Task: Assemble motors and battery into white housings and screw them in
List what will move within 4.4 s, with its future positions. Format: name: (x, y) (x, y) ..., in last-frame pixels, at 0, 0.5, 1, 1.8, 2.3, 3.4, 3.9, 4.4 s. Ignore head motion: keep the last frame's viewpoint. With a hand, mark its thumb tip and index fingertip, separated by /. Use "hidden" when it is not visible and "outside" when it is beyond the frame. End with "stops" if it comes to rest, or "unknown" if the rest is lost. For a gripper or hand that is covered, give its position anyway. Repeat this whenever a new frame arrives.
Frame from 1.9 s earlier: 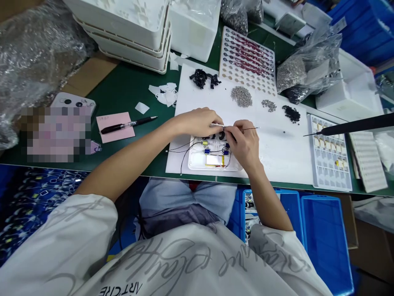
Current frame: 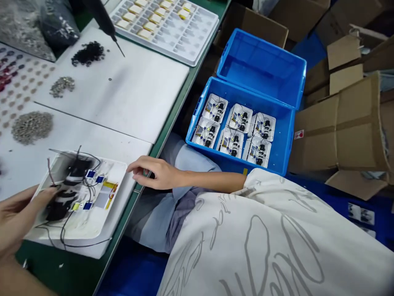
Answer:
white housing with motors and wires: (116, 212) (153, 227) (199, 150) (214, 179) (206, 146) (219, 107) (213, 111) hidden
right hand: (130, 179)/(126, 174) (172, 192)/(152, 191) (223, 145)/(205, 145) (202, 146)/(198, 154) (219, 153)/(213, 153) (221, 114)/(227, 114) (201, 125)/(203, 122) (139, 162)/(130, 155)

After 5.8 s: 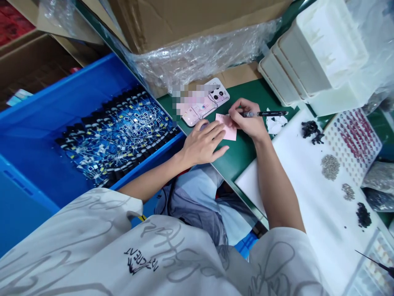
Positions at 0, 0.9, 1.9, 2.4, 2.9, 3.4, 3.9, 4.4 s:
black pen: (262, 114) (260, 113) (243, 128) (233, 130) (233, 130) (233, 130) hidden hidden
white plastic housing shell: (329, 41) (329, 41) (329, 41) (325, 45) (252, 256) (322, 207) (291, 194) (284, 189)
right hand: (224, 108)/(233, 113) (223, 110)/(233, 116) (234, 112)/(232, 110) (321, 73)/(308, 75) (283, 236)/(272, 230) (338, 247)/(328, 231) outside outside

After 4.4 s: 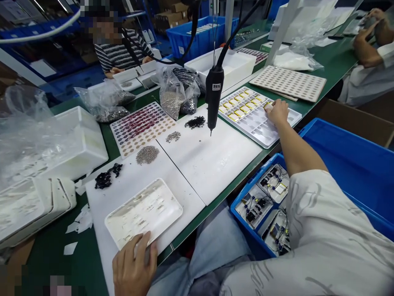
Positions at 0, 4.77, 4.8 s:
white plastic housing shell: (144, 215) (156, 200) (156, 200)
silver battery with yellow edges: (268, 108) outside outside
left hand: (152, 238)/(149, 234) outside outside
right hand: (267, 106)/(271, 106) outside outside

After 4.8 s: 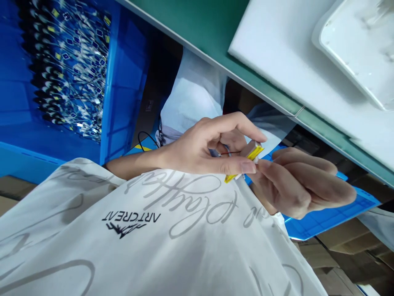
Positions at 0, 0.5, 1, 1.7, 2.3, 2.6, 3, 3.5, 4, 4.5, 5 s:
white plastic housing shell: (366, 49) (366, 49) (366, 49) (366, 49) (366, 49) (366, 49) (366, 49) (366, 49) (366, 49) (366, 49) outside
silver battery with yellow edges: (244, 161) (245, 164) (229, 115) (174, 89) (234, 184) (303, 182) (373, 140) (346, 127) (303, 144) (392, 105) (384, 63)
left hand: (258, 171)/(264, 147) (258, 172)/(268, 150) (220, 93)/(242, 87) (176, 98)/(182, 68) (223, 201)/(255, 184) (267, 154)/(344, 183) (328, 155)/outside (351, 129)/(305, 132) (297, 156)/(301, 136) outside unknown

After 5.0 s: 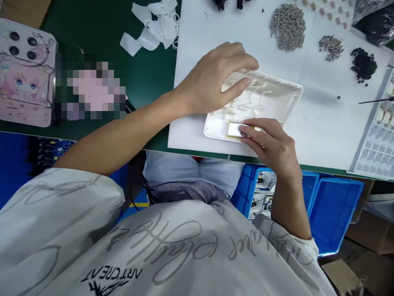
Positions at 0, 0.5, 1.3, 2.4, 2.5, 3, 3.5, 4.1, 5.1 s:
left hand: (251, 80)/(253, 71) (248, 75)/(250, 70) (243, 79)/(253, 71) (243, 78)/(254, 71) (243, 77)/(254, 70) (243, 78)/(255, 70) (244, 81)/(256, 75) (233, 111)/(255, 82) (246, 106)/(259, 69)
right hand: (246, 141)/(238, 129) (245, 140)/(236, 127) (246, 140)/(236, 128) stops

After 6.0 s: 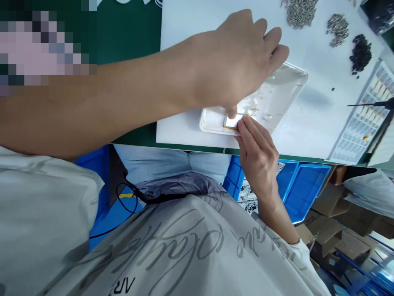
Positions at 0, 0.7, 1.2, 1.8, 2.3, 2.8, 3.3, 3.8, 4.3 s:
white plastic housing shell: (254, 99) (254, 97) (257, 98) (250, 101) (250, 98) (254, 99) (254, 99) (255, 97) (259, 93)
left hand: (232, 100)/(270, 48) (241, 107)/(270, 47) (237, 101)/(231, 84) (256, 90)/(251, 74) (260, 87)/(256, 63) (134, 120)/(146, 64) (161, 125)/(170, 111) (261, 30)/(229, 46) (251, 22)/(223, 52)
right hand: (241, 139)/(235, 117) (240, 141)/(226, 117) (238, 138)/(226, 120) (241, 141)/(229, 123) (241, 135)/(226, 120) (303, 132)/(305, 116) (261, 136)/(273, 126) (245, 135)/(239, 124) (245, 134)/(235, 126)

